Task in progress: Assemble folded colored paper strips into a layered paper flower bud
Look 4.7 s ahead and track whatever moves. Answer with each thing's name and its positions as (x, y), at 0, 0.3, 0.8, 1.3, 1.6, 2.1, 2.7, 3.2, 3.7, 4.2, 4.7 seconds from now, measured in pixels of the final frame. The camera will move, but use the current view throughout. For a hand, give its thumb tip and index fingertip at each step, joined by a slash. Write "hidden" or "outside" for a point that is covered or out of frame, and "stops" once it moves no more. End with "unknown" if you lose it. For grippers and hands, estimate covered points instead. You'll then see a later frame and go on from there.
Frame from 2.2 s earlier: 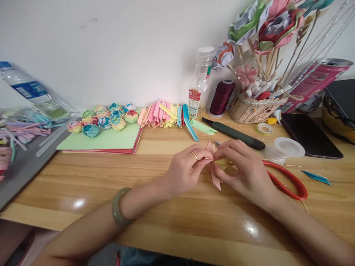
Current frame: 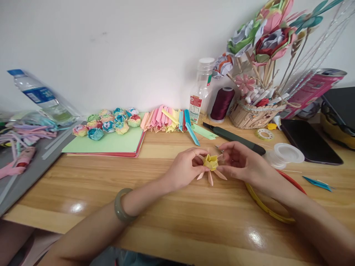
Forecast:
yellow and pink folded paper flower: (211, 165) (210, 164) (210, 168) (208, 171) (211, 174) (213, 171) (212, 171) (213, 169) (212, 169) (212, 171) (213, 172)
left hand: (209, 170)/(212, 157) (207, 166)/(213, 156) (215, 172)/(214, 166) (215, 176)/(212, 166) (199, 149)/(201, 152) (206, 160)/(209, 159) (210, 163)/(218, 157) (208, 162)/(217, 161) (207, 162)/(214, 161) (208, 162)/(214, 162) (212, 164)/(214, 164)
right hand: (216, 166)/(217, 152) (213, 166)/(213, 157) (212, 168)/(213, 164) (211, 169)/(211, 169) (223, 151)/(221, 155) (214, 160)/(210, 156) (217, 163)/(216, 158) (218, 164)/(219, 161) (218, 166)/(218, 165) (218, 166)/(222, 168) (218, 168)/(224, 170)

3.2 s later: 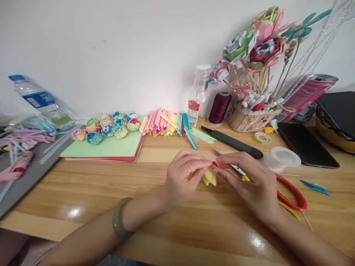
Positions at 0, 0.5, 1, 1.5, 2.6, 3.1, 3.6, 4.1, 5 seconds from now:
yellow and pink folded paper flower: (210, 174) (210, 174) (210, 176) (211, 177) (210, 181) (209, 182) (208, 182) (212, 189) (209, 188)
left hand: (206, 167)/(215, 166) (205, 167)/(211, 166) (206, 166)/(212, 167) (210, 169)/(211, 169) (213, 175)/(211, 175) (213, 178)/(211, 175) (214, 178)/(211, 177) (216, 184)/(208, 179) (213, 182)/(206, 171)
right hand: (216, 169)/(216, 166) (215, 170)/(216, 170) (216, 171)/(220, 173) (216, 172)/(221, 175) (215, 176)/(216, 179) (214, 179)/(215, 181) (214, 179)/(215, 182) (213, 181)/(216, 183) (208, 175)/(209, 175)

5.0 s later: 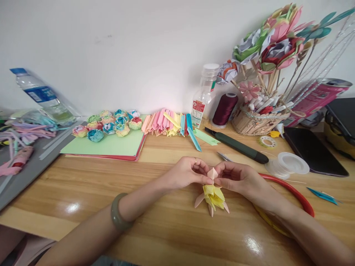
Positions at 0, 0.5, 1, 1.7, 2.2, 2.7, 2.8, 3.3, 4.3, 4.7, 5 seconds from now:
yellow and pink folded paper flower: (212, 193) (213, 191) (212, 192) (211, 194) (211, 195) (213, 195) (215, 194) (218, 184) (213, 164) stops
left hand: (216, 186)/(210, 175) (217, 184)/(209, 175) (218, 184)/(206, 175) (214, 185)/(206, 177) (216, 185)/(207, 177) (214, 182)/(209, 179) (213, 177)/(211, 172) (215, 171)/(214, 168) (207, 168)/(212, 173) stops
right hand: (212, 179)/(212, 178) (209, 178)/(214, 178) (210, 180)/(212, 180) (209, 180)/(215, 185) (211, 180)/(214, 186) (213, 180)/(216, 189) (216, 178)/(217, 186) (229, 171)/(221, 172) (221, 165)/(226, 174) stops

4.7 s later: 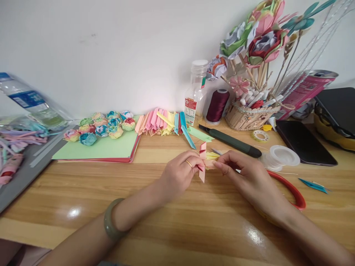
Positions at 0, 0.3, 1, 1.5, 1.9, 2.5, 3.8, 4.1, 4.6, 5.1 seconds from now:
yellow and pink folded paper flower: (205, 162) (206, 162) (202, 181) (209, 180) (211, 183) (211, 174) (211, 173) (207, 177) (210, 184) (214, 190)
left hand: (202, 165)/(205, 169) (200, 165)/(204, 169) (196, 168)/(194, 168) (202, 174)/(202, 170) (211, 170)/(207, 164) (214, 177)/(215, 169) (216, 180)/(210, 176) (215, 182)/(205, 179) (211, 183)/(210, 181) (211, 180)/(207, 175)
right hand: (215, 161)/(219, 170) (216, 161)/(218, 169) (228, 157)/(223, 157) (208, 171)/(206, 165) (212, 171)/(207, 165) (217, 175)/(213, 172) (219, 176)/(215, 184) (216, 178)/(213, 184) (217, 181)/(220, 184) (213, 178)/(217, 174)

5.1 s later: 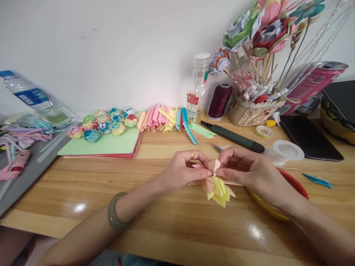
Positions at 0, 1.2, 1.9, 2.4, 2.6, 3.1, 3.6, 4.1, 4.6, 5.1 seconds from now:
yellow and pink folded paper flower: (216, 184) (211, 178) (211, 179) (207, 157) (208, 158) (208, 158) (206, 152) (212, 164) (212, 169) (212, 170)
left hand: (214, 174)/(209, 170) (209, 169)/(205, 167) (210, 159)/(210, 161) (207, 160)/(206, 159) (206, 160)/(207, 160) (203, 158)/(205, 158) (200, 150)/(197, 151) (201, 160)/(196, 158) (213, 167)/(212, 161) (213, 168)/(212, 164)
right hand: (215, 172)/(220, 168) (214, 169)/(214, 170) (222, 172)/(212, 172) (216, 159)/(216, 155) (216, 158)/(218, 159) (217, 158)/(223, 159) (230, 150)/(234, 148) (221, 153)/(212, 154) (217, 166)/(213, 164) (219, 170)/(213, 169)

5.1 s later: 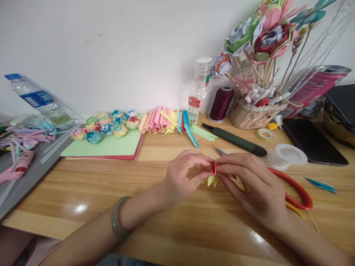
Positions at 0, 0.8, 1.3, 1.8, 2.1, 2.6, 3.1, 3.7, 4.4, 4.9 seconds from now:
yellow and pink folded paper flower: (213, 174) (218, 187) (213, 187) (213, 186) (212, 185) (209, 181) (210, 176) (206, 161) stops
left hand: (215, 172)/(213, 167) (221, 184)/(211, 181) (218, 178)/(207, 173) (215, 175)/(208, 170) (214, 175)/(207, 169) (208, 170)/(204, 172) (210, 161)/(210, 158) (209, 169)/(212, 167) (204, 159)/(203, 160) (204, 156)/(201, 159)
right hand: (220, 173)/(214, 172) (221, 180)/(223, 186) (211, 176)/(214, 177) (211, 174)/(213, 174) (210, 173)/(214, 174) (215, 172)/(214, 174) (221, 171)/(211, 174) (215, 162)/(217, 169) (217, 159)/(221, 168) (222, 158)/(226, 167)

